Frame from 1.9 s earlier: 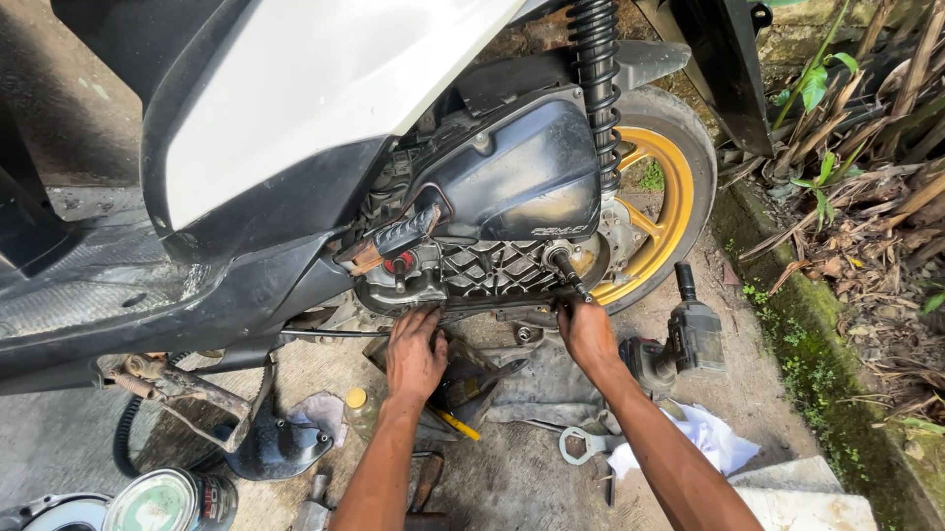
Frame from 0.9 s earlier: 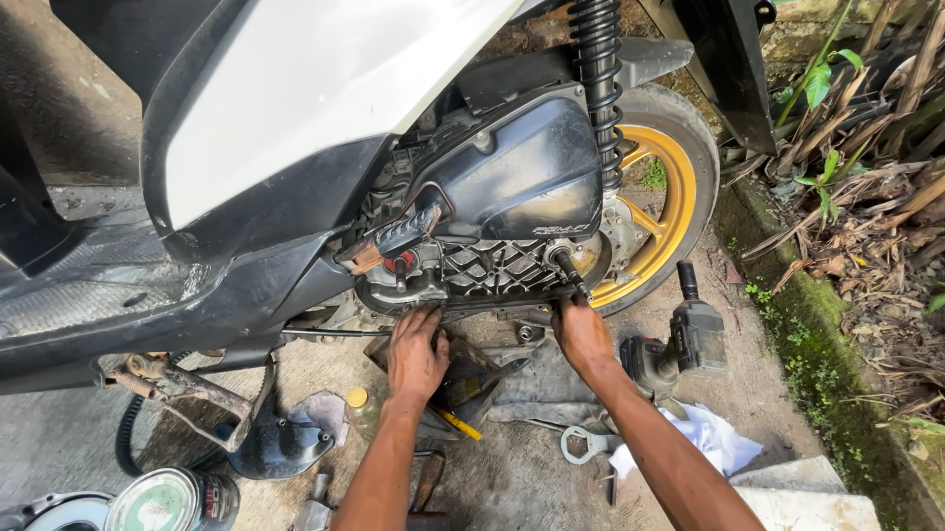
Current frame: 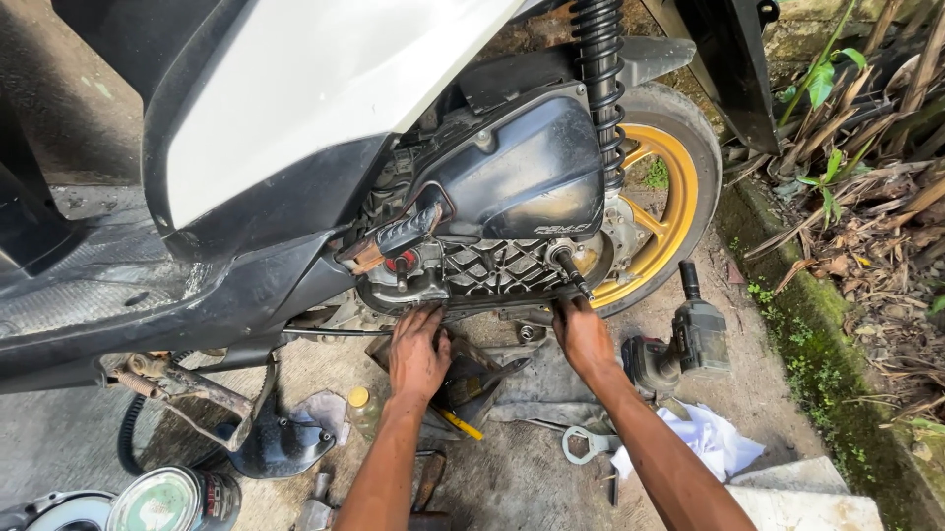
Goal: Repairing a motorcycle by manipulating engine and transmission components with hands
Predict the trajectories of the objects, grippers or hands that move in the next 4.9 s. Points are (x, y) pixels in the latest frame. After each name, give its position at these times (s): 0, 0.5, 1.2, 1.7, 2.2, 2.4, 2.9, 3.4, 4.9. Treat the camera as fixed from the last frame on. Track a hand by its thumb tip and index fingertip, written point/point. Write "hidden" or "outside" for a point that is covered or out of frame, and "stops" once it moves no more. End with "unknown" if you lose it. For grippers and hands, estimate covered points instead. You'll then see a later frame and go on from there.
right hand: (550, 315)/(554, 301) (564, 316)/(565, 305) (558, 308)/(562, 308) (564, 303)/(563, 301) (569, 308)/(564, 304) (574, 314)/(576, 308) (569, 308)/(568, 325) (561, 309)/(554, 330) (553, 319)/(554, 311)

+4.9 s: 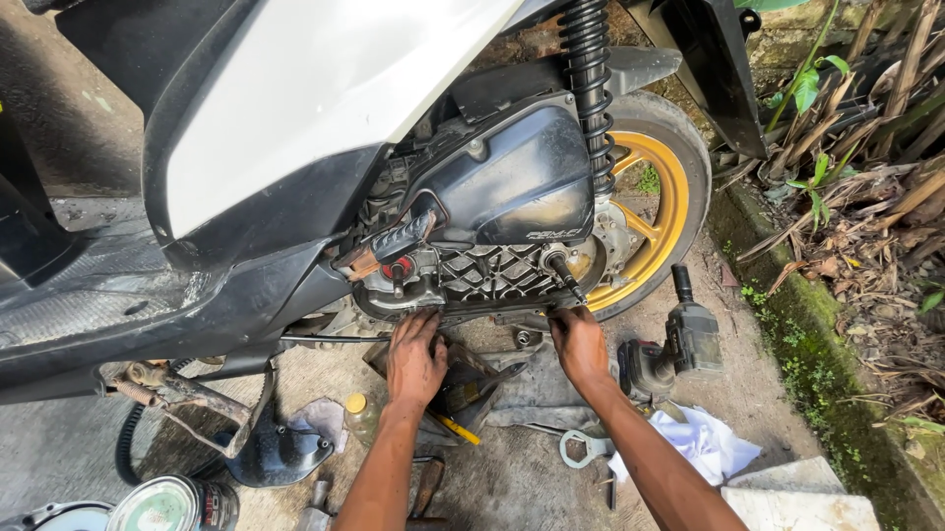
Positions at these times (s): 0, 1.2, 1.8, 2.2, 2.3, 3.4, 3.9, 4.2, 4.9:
thin black rubber gasket: (496, 310) (496, 310) (498, 308) (496, 308) (496, 308) (492, 310) (486, 310) (472, 310) (438, 310)
right hand: (549, 325)/(550, 317) (559, 314)/(553, 322) (562, 320)/(559, 311) (552, 317)/(557, 315) (547, 320)/(550, 312) (537, 309)/(546, 308) (518, 316)/(524, 306) (494, 320)/(498, 307) (447, 329)/(442, 318)

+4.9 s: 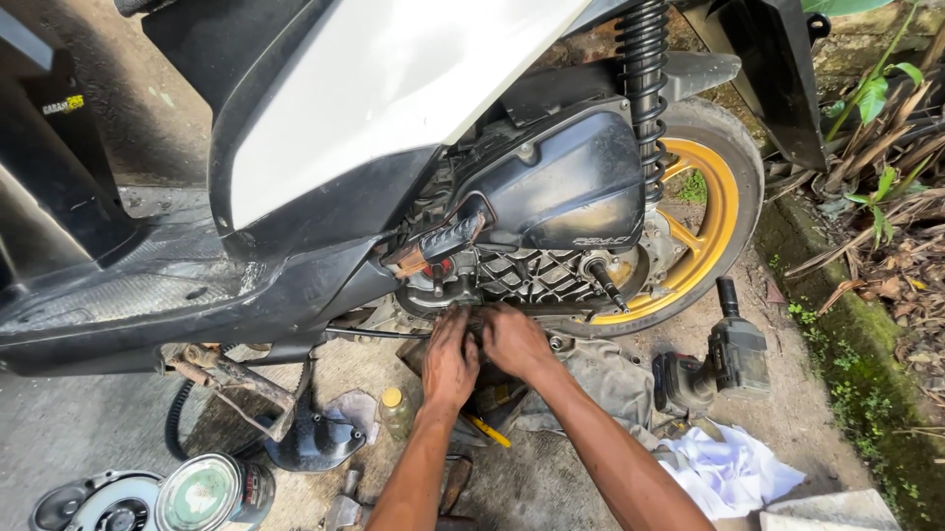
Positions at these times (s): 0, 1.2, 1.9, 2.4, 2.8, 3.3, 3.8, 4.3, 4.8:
thin black rubber gasket: (477, 310) (485, 338) (484, 347) (488, 340) (488, 331) (482, 332) (477, 311) (449, 329) (453, 325)
left hand: (466, 339)/(468, 308) (480, 341)/(475, 333) (481, 346)/(475, 339) (483, 333)/(479, 348) (476, 334)/(481, 329) (483, 330)/(484, 338) (456, 317)/(450, 318) (403, 318)/(380, 295) (400, 311)/(394, 302)
right hand: (485, 330)/(480, 318) (498, 345)/(499, 334) (498, 366)/(491, 359) (490, 344)/(491, 340) (497, 337)/(497, 330) (486, 336)/(485, 333) (507, 313)/(506, 310) (479, 324)/(492, 312) (492, 318)/(492, 309)

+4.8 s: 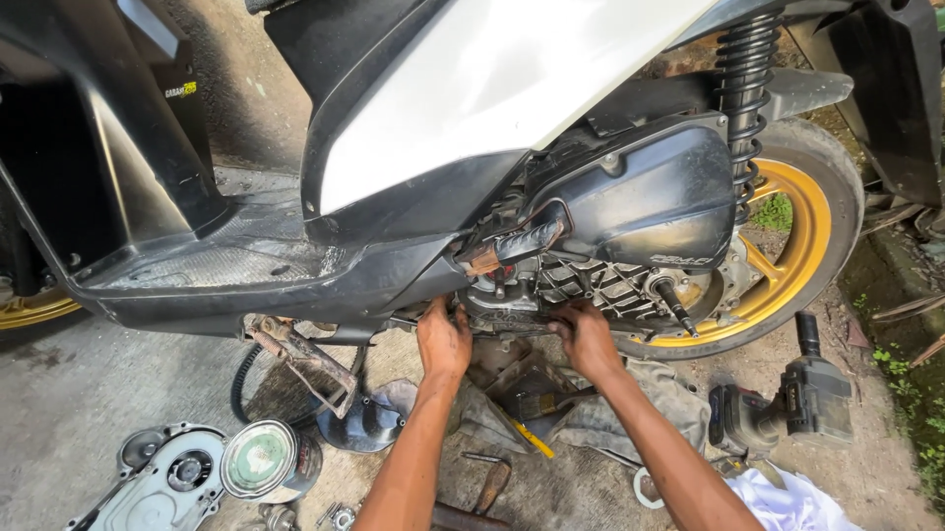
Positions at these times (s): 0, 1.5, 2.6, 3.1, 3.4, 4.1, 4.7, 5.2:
thin black rubber gasket: (509, 327) (492, 328) (488, 330) (480, 331) (476, 328) (478, 329) (471, 326) (481, 328)
right hand: (549, 325)/(549, 316) (522, 316)/(513, 316) (518, 325)/(514, 315) (501, 337)/(498, 320) (505, 335)/(493, 315) (509, 335)/(493, 315) (495, 331)/(478, 314) (515, 336)/(504, 324)

